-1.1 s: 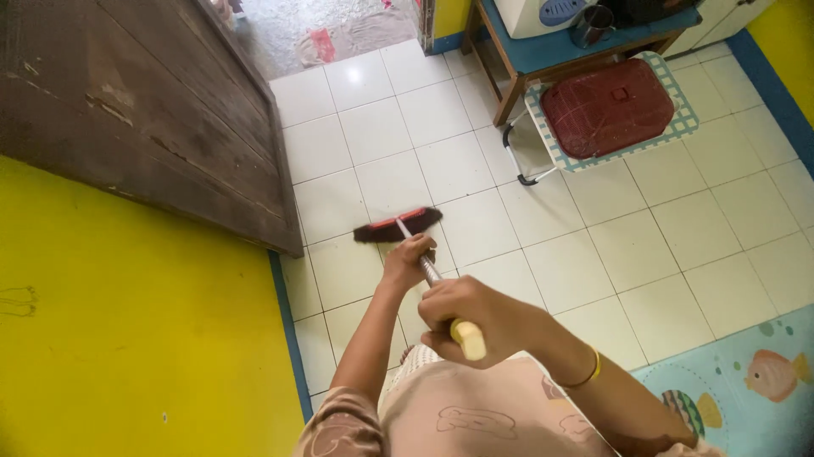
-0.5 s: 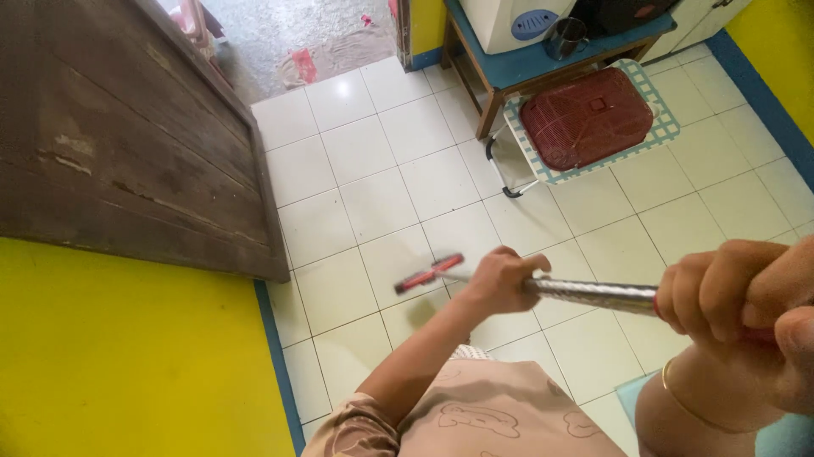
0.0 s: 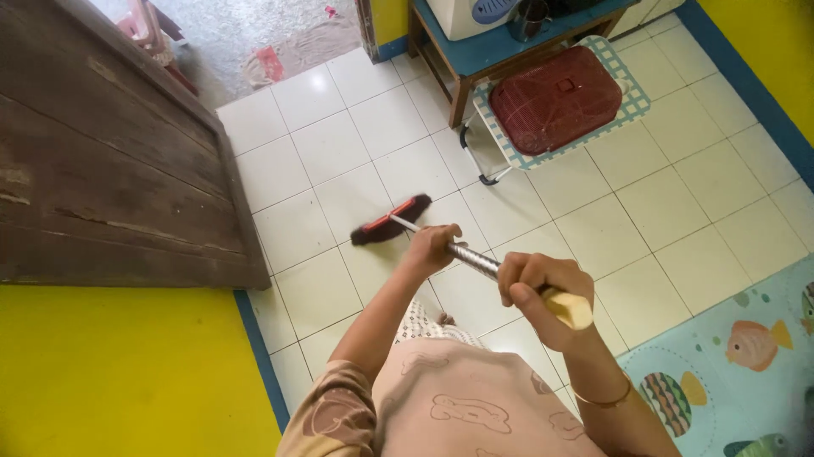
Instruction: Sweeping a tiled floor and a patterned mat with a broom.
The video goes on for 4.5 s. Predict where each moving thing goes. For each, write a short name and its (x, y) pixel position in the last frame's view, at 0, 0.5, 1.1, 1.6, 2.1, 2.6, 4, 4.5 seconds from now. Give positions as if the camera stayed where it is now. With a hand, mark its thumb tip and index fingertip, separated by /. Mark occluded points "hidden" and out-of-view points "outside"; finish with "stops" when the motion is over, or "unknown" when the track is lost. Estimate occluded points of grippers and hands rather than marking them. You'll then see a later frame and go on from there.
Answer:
red-headed broom with metal handle: (458, 251) (606, 258) (490, 197) (535, 137) (476, 87) (474, 22) outside outside
left hand: (469, 244)/(460, 237) (602, 262)/(607, 253) (492, 206)/(494, 201) (537, 158)/(540, 152) (479, 116)/(480, 111) (478, 62)/(473, 57) (471, 0)/outside (472, 2)/(463, 8)
right hand: (517, 285)/(544, 303) (764, 297)/(797, 306) (558, 190)/(566, 212) (688, 82)/(681, 109) (519, 31)/(525, 46) outside outside outside

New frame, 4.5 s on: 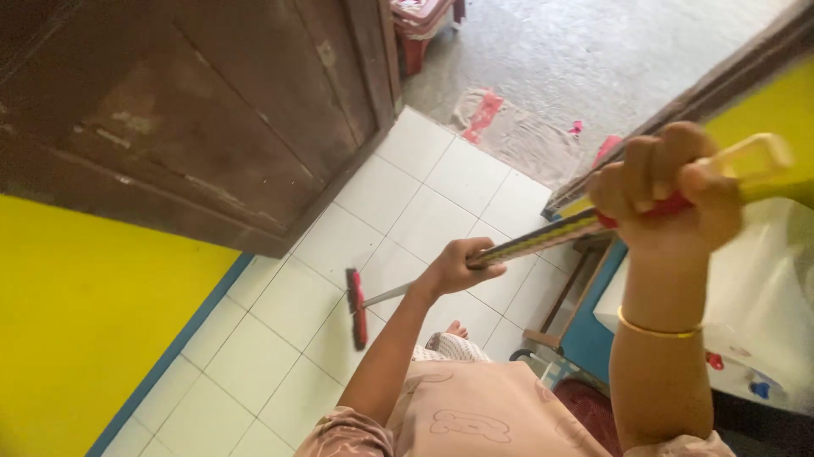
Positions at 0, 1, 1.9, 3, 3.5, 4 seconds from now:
red-headed broom with metal handle: (490, 256) (504, 237) (499, 146) (390, 103) (452, 87) (480, 124)
left hand: (499, 271)/(491, 262) (509, 228)/(507, 224) (514, 149)/(511, 142) (410, 116)/(407, 115) (473, 140)/(470, 129) (489, 172)/(487, 167)
right hand: (678, 178)/(670, 197) (634, 277)/(651, 297) (466, 176)/(497, 175) (354, 91)/(378, 99) outside/(469, 13) (470, 53)/(498, 89)

